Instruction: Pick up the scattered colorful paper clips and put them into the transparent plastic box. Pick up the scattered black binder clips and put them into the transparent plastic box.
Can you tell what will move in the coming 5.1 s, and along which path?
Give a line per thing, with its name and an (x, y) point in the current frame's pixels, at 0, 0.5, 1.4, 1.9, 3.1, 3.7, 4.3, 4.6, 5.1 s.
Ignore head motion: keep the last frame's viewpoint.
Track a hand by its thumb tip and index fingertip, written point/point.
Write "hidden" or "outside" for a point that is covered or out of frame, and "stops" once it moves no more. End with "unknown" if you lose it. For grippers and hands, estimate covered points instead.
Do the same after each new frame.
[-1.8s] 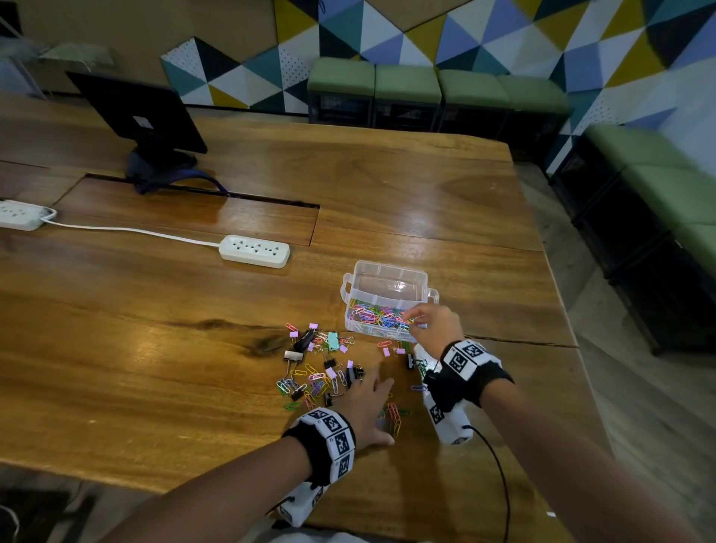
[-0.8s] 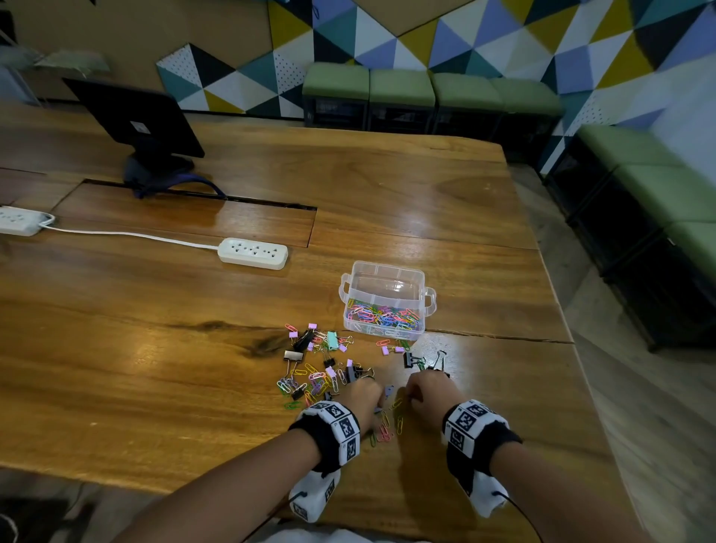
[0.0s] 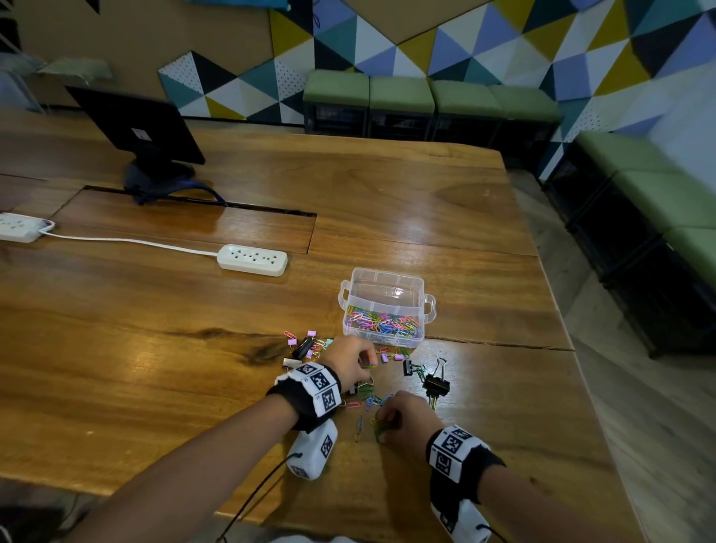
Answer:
black binder clip: (353, 378) (353, 378) (353, 378) (353, 378) (353, 378) (353, 378) (353, 378) (357, 372) (365, 367)
bunch of colorful paper clips: (368, 358) (372, 310) hidden hidden hidden hidden hidden hidden hidden
left hand: (368, 366)/(373, 361) (362, 310)/(373, 303) (360, 440)/(381, 383) (371, 406)/(386, 394) (378, 348)/(382, 342) (364, 310)/(375, 313) (312, 349)/(317, 340) (314, 365)/(319, 346) (307, 394)/(309, 359)
right hand: (379, 434)/(376, 414) (390, 435)/(383, 429) (400, 436)/(391, 430) (402, 444)/(394, 434) (415, 336)/(401, 332) (416, 346)/(406, 343) (399, 342)/(388, 335) (369, 375)/(354, 368) (372, 379)/(359, 370)

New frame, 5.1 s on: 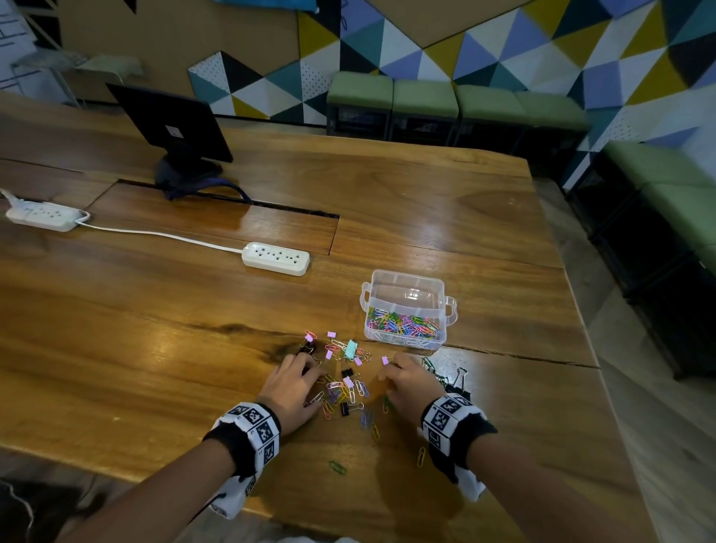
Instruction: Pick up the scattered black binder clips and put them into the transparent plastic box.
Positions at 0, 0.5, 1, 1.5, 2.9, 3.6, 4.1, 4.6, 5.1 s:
black binder clip: (390, 369) (404, 362) stops
bunch of colorful paper clips: hidden hidden (350, 391) (368, 400) (375, 429) (371, 408) (364, 409) (382, 429) (409, 388)
left hand: (326, 396)/(329, 361) (331, 402)/(329, 358) (329, 398)/(332, 367) (357, 413)/(367, 387) (356, 442)/(357, 421) (357, 414)/(364, 393) (341, 421)/(347, 397) (352, 437)/(361, 412) (378, 434)/(384, 412)
right hand: (391, 384)/(378, 374) (346, 417)/(344, 399) (392, 379)/(387, 364) (388, 402)/(375, 391) (398, 445)/(400, 441) (373, 421)/(367, 398) (371, 435)/(354, 410) (378, 433)/(371, 424) (406, 400)/(400, 392)

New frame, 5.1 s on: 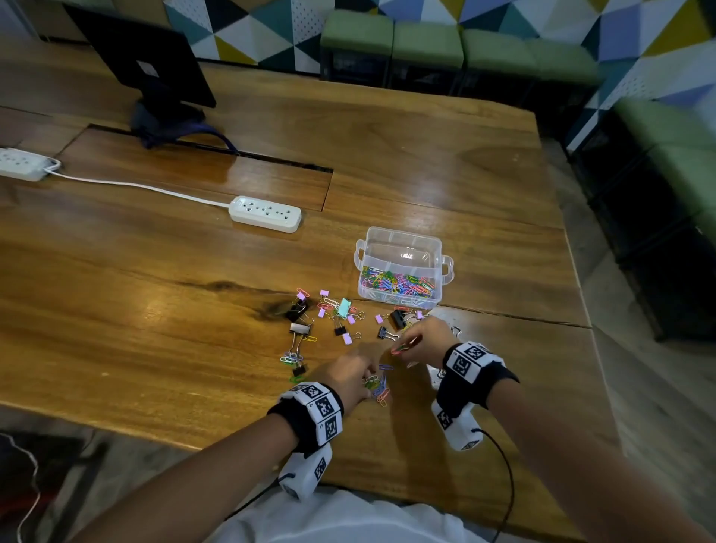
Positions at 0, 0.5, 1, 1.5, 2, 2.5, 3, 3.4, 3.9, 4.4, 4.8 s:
bunch of colorful paper clips: (403, 346) (418, 274) (408, 284) hidden hidden hidden hidden hidden hidden hidden hidden
small bunch of paper clips: (378, 386) (382, 382) (375, 382) (373, 381) (362, 375) (361, 378) (375, 335) (380, 263) (390, 276) hidden hidden
left hand: (370, 389)/(377, 368) (369, 387)/(393, 378) (370, 377)/(378, 377) (367, 377)/(371, 380) (358, 368)/(365, 363) (357, 370)/(361, 370) (372, 326)/(376, 327) (381, 259)/(387, 260) (376, 273)/(391, 270) (397, 325)/(409, 316) (392, 328)/(399, 323)
right hand: (399, 358)/(394, 349) (417, 277)/(416, 271) (426, 273)/(414, 271) (407, 376)/(397, 369) (384, 401)/(374, 399) (389, 419)/(382, 406) (394, 416)/(387, 404) (399, 404)/(396, 403) (418, 271)/(413, 266) (414, 332)/(426, 325) (429, 338)/(433, 334)

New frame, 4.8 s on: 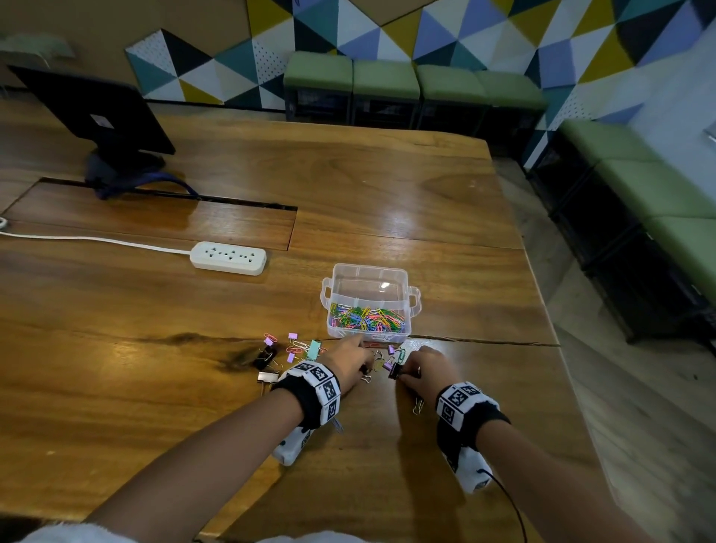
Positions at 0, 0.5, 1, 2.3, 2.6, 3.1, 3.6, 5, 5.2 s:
black binder clip: (355, 356) (347, 355) hidden hidden hidden hidden hidden (334, 353) (334, 353)
left hand: (363, 367)/(370, 360) (353, 357)/(355, 355) (357, 356)/(356, 344) (361, 356)/(369, 349) (363, 357)/(361, 351) (358, 364)/(358, 354) (348, 372)/(349, 369) (290, 389)/(293, 374) (274, 385)/(277, 372)
right hand: (401, 373)/(406, 368) (413, 380)/(410, 372) (422, 358)/(419, 357) (407, 386)/(399, 376) (403, 390)/(400, 385) (405, 394)/(400, 390) (395, 392)/(392, 391) (343, 410)/(333, 400) (340, 401)/(328, 390)

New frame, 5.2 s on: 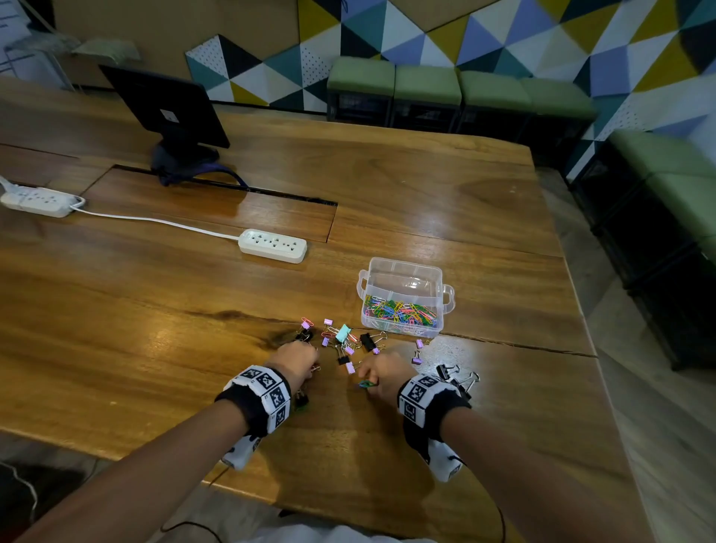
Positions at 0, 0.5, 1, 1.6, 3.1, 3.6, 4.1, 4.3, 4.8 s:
teal binder clip: (342, 333) (342, 333) (342, 333) (342, 333) (342, 333) (339, 341) (369, 359) (391, 381) hidden
left hand: (309, 365)/(312, 354) (303, 364)/(310, 355) (316, 364)/(320, 359) (381, 306)/(378, 302) (304, 414)/(307, 404) (308, 408)/(308, 403) (333, 349)/(337, 340) (336, 340)/(337, 339) (332, 331)/(336, 328)
right hand: (370, 387)/(359, 376) (376, 384)/(376, 378) (385, 400)/(379, 382) (412, 322)/(413, 322) (394, 384)/(385, 375) (343, 345)/(331, 323) (363, 367)/(361, 351) (385, 390)/(380, 379) (352, 337)/(359, 331)

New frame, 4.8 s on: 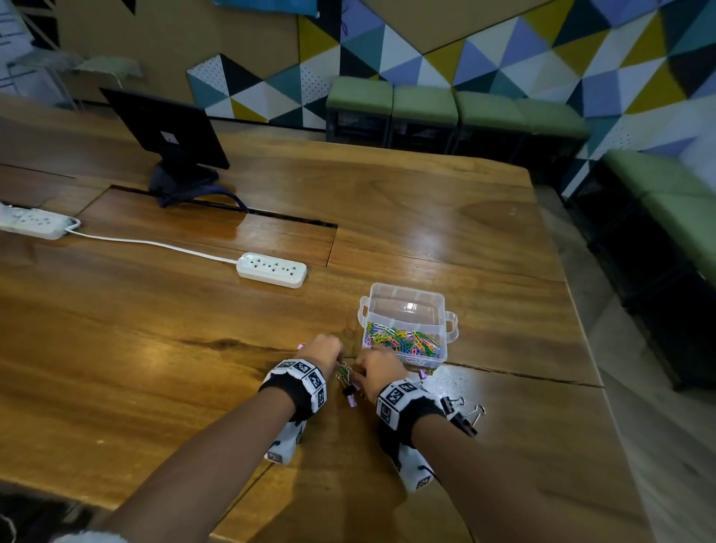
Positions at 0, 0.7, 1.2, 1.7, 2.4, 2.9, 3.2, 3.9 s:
left hand: (332, 361)/(337, 357) (325, 358)/(331, 351) (335, 357)/(339, 351) (363, 328)/(359, 327) (376, 340)/(377, 341) (345, 391)/(350, 386) (348, 377)/(350, 375) (309, 348)/(312, 344)
right hand: (353, 368)/(360, 361) (357, 381)/(361, 375) (359, 390)/(359, 384) (359, 388)/(359, 388) (373, 392)/(371, 387) (381, 405)/(379, 394) (384, 404)/(381, 397) (388, 405)/(387, 399)

